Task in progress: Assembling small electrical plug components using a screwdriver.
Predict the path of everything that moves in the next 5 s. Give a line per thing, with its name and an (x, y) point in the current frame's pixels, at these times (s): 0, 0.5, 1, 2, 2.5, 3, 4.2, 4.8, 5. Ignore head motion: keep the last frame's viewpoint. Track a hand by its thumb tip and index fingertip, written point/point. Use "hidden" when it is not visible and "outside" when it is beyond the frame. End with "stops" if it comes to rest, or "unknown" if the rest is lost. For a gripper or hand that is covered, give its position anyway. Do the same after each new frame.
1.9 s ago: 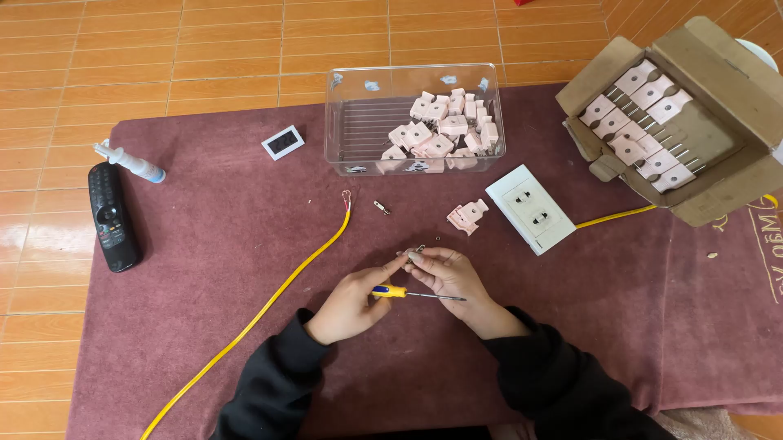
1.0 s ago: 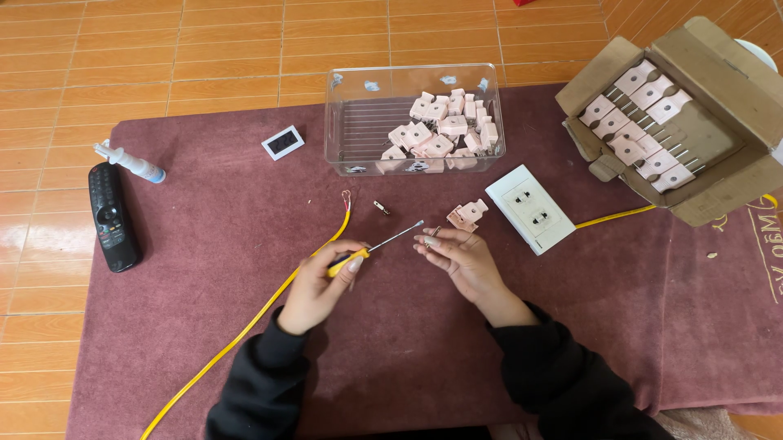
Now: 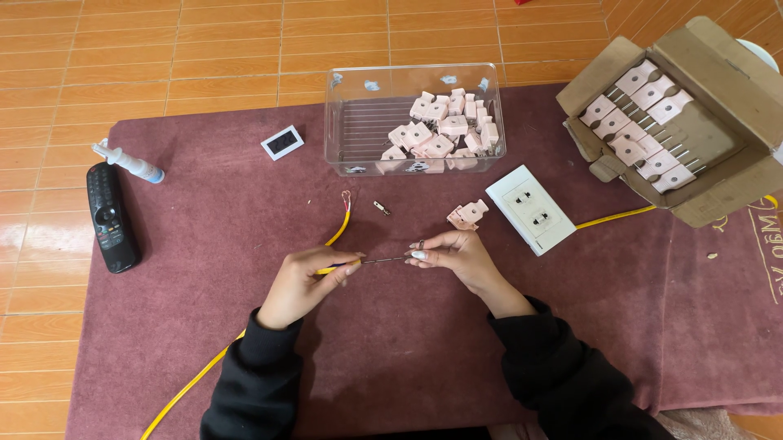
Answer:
yellow and blue screwdriver: (358, 262) (360, 259) (362, 255) (371, 263) (379, 270) (380, 271) (391, 267) (374, 274) (379, 272)
pink plug housing base: (461, 220) (461, 220) (461, 220) (461, 220) (461, 220) (461, 220) (456, 225) (425, 245) (413, 265)
metal plug pin: (414, 253) (416, 251) (419, 248) (436, 224) (396, 287) (397, 281) (399, 277) (385, 262) (393, 270)
left hand: (352, 268)/(363, 258) (356, 267)/(365, 251) (355, 264)/(362, 239) (363, 274)/(368, 261) (384, 278)/(396, 275) (386, 279)/(388, 276) (386, 278)/(389, 276) (373, 268)/(378, 263) (378, 275)/(385, 273)
right hand: (421, 256)/(419, 245) (421, 258)/(418, 249) (426, 254)/(423, 245) (442, 230)/(445, 221) (406, 295)/(396, 264) (442, 229)/(453, 207) (441, 230)/(451, 204) (421, 254)/(413, 243) (409, 277)/(406, 273)

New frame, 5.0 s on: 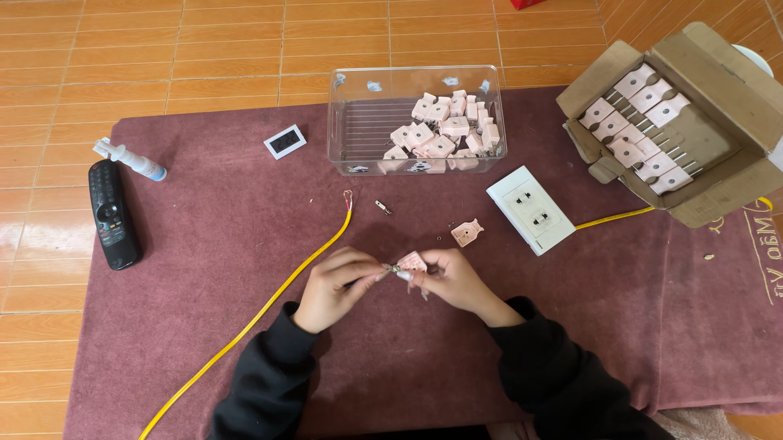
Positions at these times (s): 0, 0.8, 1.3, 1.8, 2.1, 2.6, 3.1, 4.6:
yellow and blue screwdriver: (379, 272) (399, 265) (379, 281) stops
pink plug housing base: (412, 264) (408, 287) (424, 250) (423, 250) (423, 250) (423, 249) (423, 249) (416, 257)
metal plug pin: (393, 269) (408, 250) (416, 240) stops
metal plug pin: (383, 207) (383, 207) (383, 207) (391, 217) (389, 217) (392, 217) hidden (383, 260)
left hand: (377, 274)/(385, 272) (387, 281)/(392, 282) (363, 257)/(383, 217) (369, 260)/(394, 231) (377, 255)/(394, 223) (383, 264)/(399, 233) (383, 256)/(393, 235) (382, 269)/(383, 256)
right hand: (408, 277)/(405, 272) (396, 283)/(413, 302) (422, 242)/(427, 266) (420, 243)/(424, 266) (420, 244)/(421, 264) (420, 241)/(424, 263) (421, 242)/(422, 262) (412, 255)/(407, 252)

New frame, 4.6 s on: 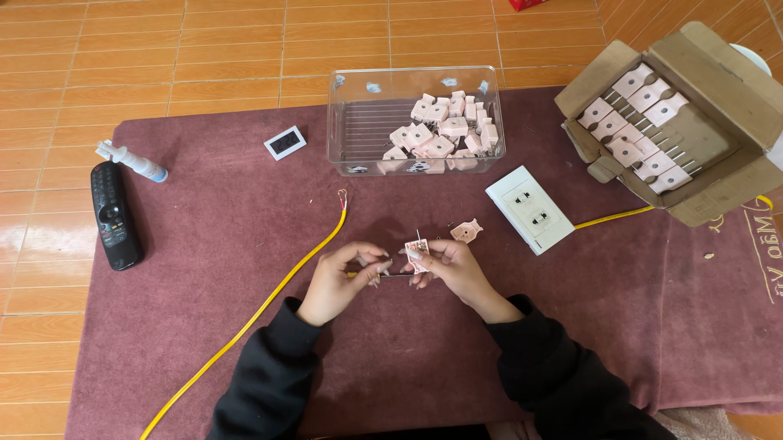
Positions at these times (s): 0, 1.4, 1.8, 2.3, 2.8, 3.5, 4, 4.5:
yellow and blue screwdriver: (384, 275) (384, 275) (384, 275) (378, 279) (365, 249) (387, 260) (385, 252) (383, 252)
pink plug housing base: (417, 255) (405, 281) (406, 297) (431, 250) (445, 229) (438, 234) stops
metal plug pin: (420, 238) (400, 269) (418, 253) (441, 233) (458, 218) hidden hidden hidden
metal plug pin: (385, 258) (394, 276) (395, 282) (431, 231) (450, 213) hidden hidden hidden
left hand: (384, 268)/(384, 255) (390, 274)/(395, 276) (393, 284)/(396, 278) (368, 290)/(388, 266) (356, 247)/(360, 246) (384, 271)/(392, 260) (381, 267)/(389, 260) (366, 251)/(375, 238)
right hand: (413, 254)/(409, 251) (402, 295)/(401, 289) (403, 298)/(396, 296) (429, 250)/(419, 242) (440, 227)/(441, 219) (433, 239)/(438, 225) stops

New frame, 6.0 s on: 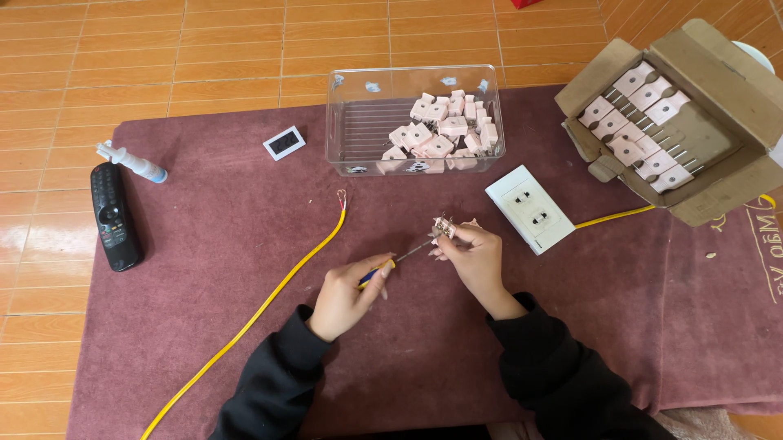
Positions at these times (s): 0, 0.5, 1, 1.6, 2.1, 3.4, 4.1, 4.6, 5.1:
yellow and blue screwdriver: (391, 264) (390, 269) (390, 265) (387, 262) (367, 243) stops
pink plug housing base: (442, 232) (440, 232) (440, 234) (440, 234) (451, 226) (431, 281) (428, 283) (430, 287) (433, 272)
pink plug cover: (471, 225) (471, 225) (471, 225) (471, 225) hidden (405, 279) stops
left hand: (385, 271)/(396, 258) (373, 263)/(389, 284) (379, 267)/(388, 256) (374, 266)/(381, 247) (366, 251)/(366, 234) (401, 291)/(393, 272) (403, 298)/(392, 283) (404, 303)/(398, 269) (410, 306)/(395, 274)
right hand: (440, 239)/(442, 222) (440, 237)/(440, 221) (439, 238)/(438, 221) (439, 239)/(438, 220) (444, 229)/(447, 218) (429, 284)/(423, 289) (424, 284)/(417, 291) (426, 290)/(421, 296) (429, 273)/(424, 281)

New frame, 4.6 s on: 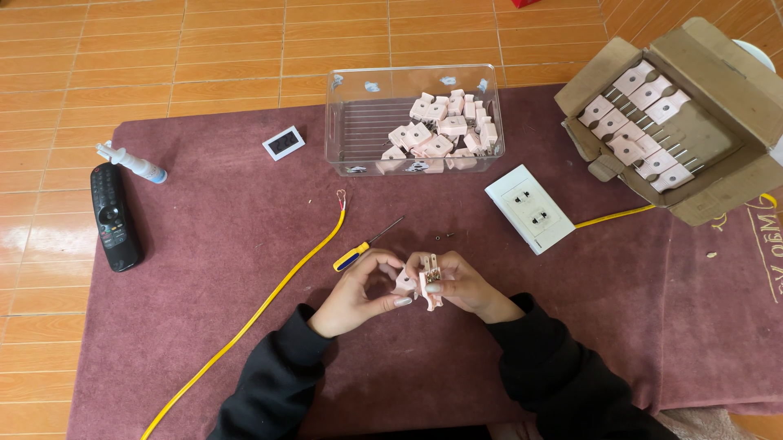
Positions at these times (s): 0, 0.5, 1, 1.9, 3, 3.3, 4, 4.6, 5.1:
yellow and blue screwdriver: (366, 246) (366, 246) (366, 246) (366, 246) (366, 246) (370, 245) (351, 230) (384, 255) (371, 254)
pink plug housing base: (432, 286) (434, 271) (414, 258) (408, 272) (396, 280) (440, 228) (442, 230) (470, 211) (454, 217)
pink plug cover: (405, 282) (403, 280) (395, 271) (403, 272) (393, 277) (439, 225) (441, 227) (470, 210) (453, 216)
metal plug pin: hidden (441, 251) (420, 241) (410, 251) (435, 217) (441, 209) (434, 215) (469, 193) (455, 197)
metal plug pin: hidden (433, 251) (410, 240) (399, 250) (425, 218) (431, 210) (426, 219) (460, 195) (444, 198)
small metal screw: (450, 235) (450, 235) (450, 235) (450, 235) (450, 235) hidden hidden (431, 235) (411, 239)
left hand: (406, 302)/(400, 268) (412, 305)/(396, 273) (403, 287)/(389, 261) (410, 296)/(403, 269) (398, 282)/(390, 268) (359, 274)/(369, 241) (349, 240)/(344, 228) (381, 265)/(381, 256) (371, 260)/(368, 252)
right hand: (428, 289)/(422, 295) (431, 272)/(425, 280) (415, 261)/(406, 252) (408, 281)/(399, 264) (403, 291)/(397, 275) (439, 234)/(441, 225) (445, 226)/(438, 230) (470, 214)/(473, 218) (453, 216)/(449, 217)

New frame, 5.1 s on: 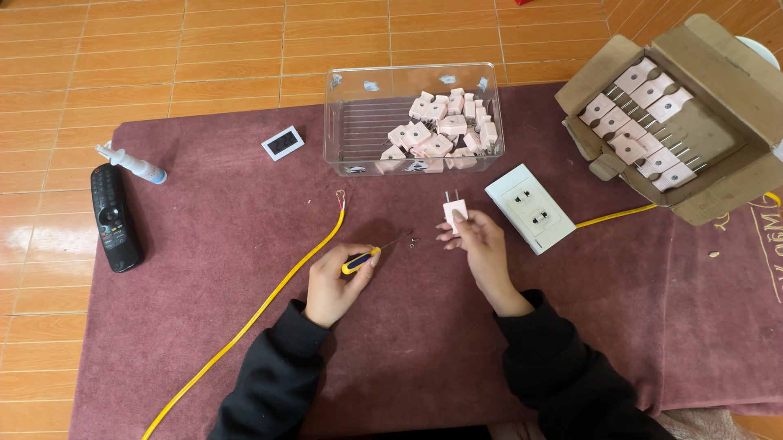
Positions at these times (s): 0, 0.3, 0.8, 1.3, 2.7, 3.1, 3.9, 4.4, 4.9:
yellow and blue screwdriver: (373, 253) (372, 255) (370, 253) (376, 255) (361, 249) (357, 247) (381, 260) (389, 268) (386, 260)
pink plug housing base: (456, 216) (450, 219) (431, 233) (427, 236) (428, 241) (442, 229) stops
pink plug cover: (455, 215) (450, 217) (431, 232) (427, 235) (428, 240) (442, 228) stops
metal plug pin: (458, 196) (455, 199) (436, 214) (430, 216) (432, 219) (448, 209) (446, 207) (443, 212) (440, 212)
metal plug pin: (447, 197) (445, 199) (426, 214) (420, 217) (423, 219) (439, 208) (438, 206) (433, 210) (434, 211)
small metal screw: (414, 238) (414, 238) (417, 236) (426, 236) (429, 241) (442, 229) (436, 228) (434, 234) (433, 233)
left hand: (374, 260)/(371, 251) (372, 259)/(369, 252) (366, 259)/(364, 253) (372, 263)/(369, 255) (348, 245)/(353, 245) (344, 244)/(348, 242) (378, 270)/(380, 256) (384, 276)/(387, 264) (373, 266)/(370, 235)
right hand: (456, 215)/(452, 216) (443, 223)/(445, 221) (428, 242)/(428, 233) (427, 245)/(427, 237) (429, 245)/(421, 240) (439, 235)/(437, 230) (438, 239)/(440, 227) (435, 244)/(439, 230) (435, 241)/(445, 225)

